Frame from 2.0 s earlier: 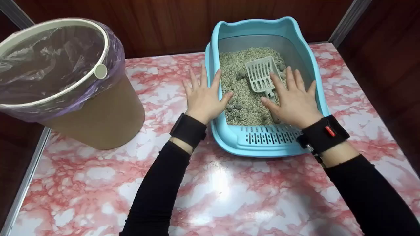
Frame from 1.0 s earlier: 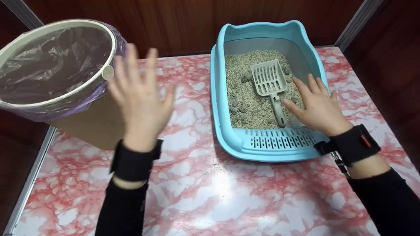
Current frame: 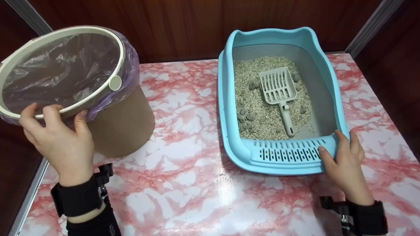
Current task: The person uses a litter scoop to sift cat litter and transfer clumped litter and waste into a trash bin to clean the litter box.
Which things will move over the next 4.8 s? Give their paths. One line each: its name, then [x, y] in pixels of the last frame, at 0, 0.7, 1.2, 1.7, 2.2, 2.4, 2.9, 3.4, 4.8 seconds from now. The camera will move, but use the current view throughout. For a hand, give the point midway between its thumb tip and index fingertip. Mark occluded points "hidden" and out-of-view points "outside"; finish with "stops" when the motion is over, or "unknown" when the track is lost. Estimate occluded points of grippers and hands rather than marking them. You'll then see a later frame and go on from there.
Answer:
tan trash bin with purple liner: [81, 88] [119, 84] [165, 80] [172, 78] stops
white slotted litter scoop: [280, 94] [280, 94] [280, 94] [280, 94] [280, 94] [280, 94] [279, 92] [283, 82] [276, 103]
left hand: [76, 109] [120, 107] [162, 106] [167, 106] stops
right hand: [333, 138] [332, 138] [332, 139] [332, 135] [291, 98] [289, 109] [288, 111] [300, 92] [291, 105]

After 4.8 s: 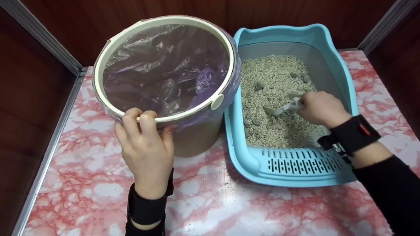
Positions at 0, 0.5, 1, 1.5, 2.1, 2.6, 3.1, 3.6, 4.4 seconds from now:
white slotted litter scoop: [285, 108] [277, 98] [276, 97] [276, 96] [270, 92] [271, 83] [276, 69] [282, 62] [287, 56]
right hand: [302, 110] [291, 104] [290, 105] [291, 105] [286, 103] [288, 97] [293, 90] [297, 85] [302, 80]

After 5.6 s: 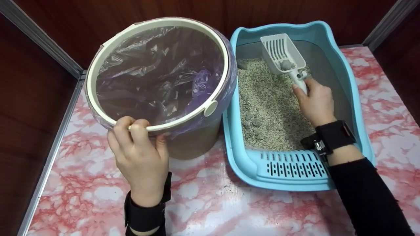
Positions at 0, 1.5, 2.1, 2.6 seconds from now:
white slotted litter scoop: [287, 59] [276, 67] [277, 66] [279, 42]
right hand: [299, 84] [298, 86] [297, 87] [299, 71]

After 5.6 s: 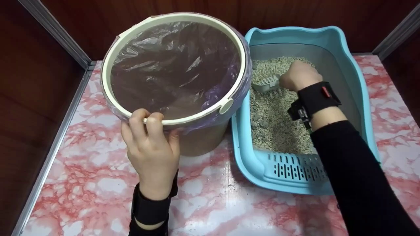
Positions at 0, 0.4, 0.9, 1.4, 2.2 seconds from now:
white slotted litter scoop: hidden [259, 82] [262, 77] [265, 75] [270, 67]

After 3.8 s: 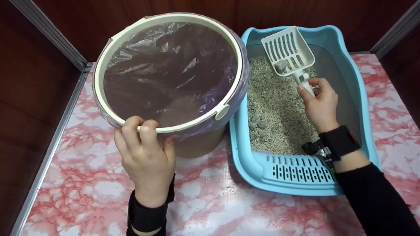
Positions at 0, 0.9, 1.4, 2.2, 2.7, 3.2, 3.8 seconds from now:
white slotted litter scoop: [291, 56] [291, 58] [290, 61] [287, 62] [295, 57] [292, 60] [294, 32]
right hand: [306, 83] [303, 84] [304, 84] [304, 86] [306, 85] [305, 85] [313, 67]

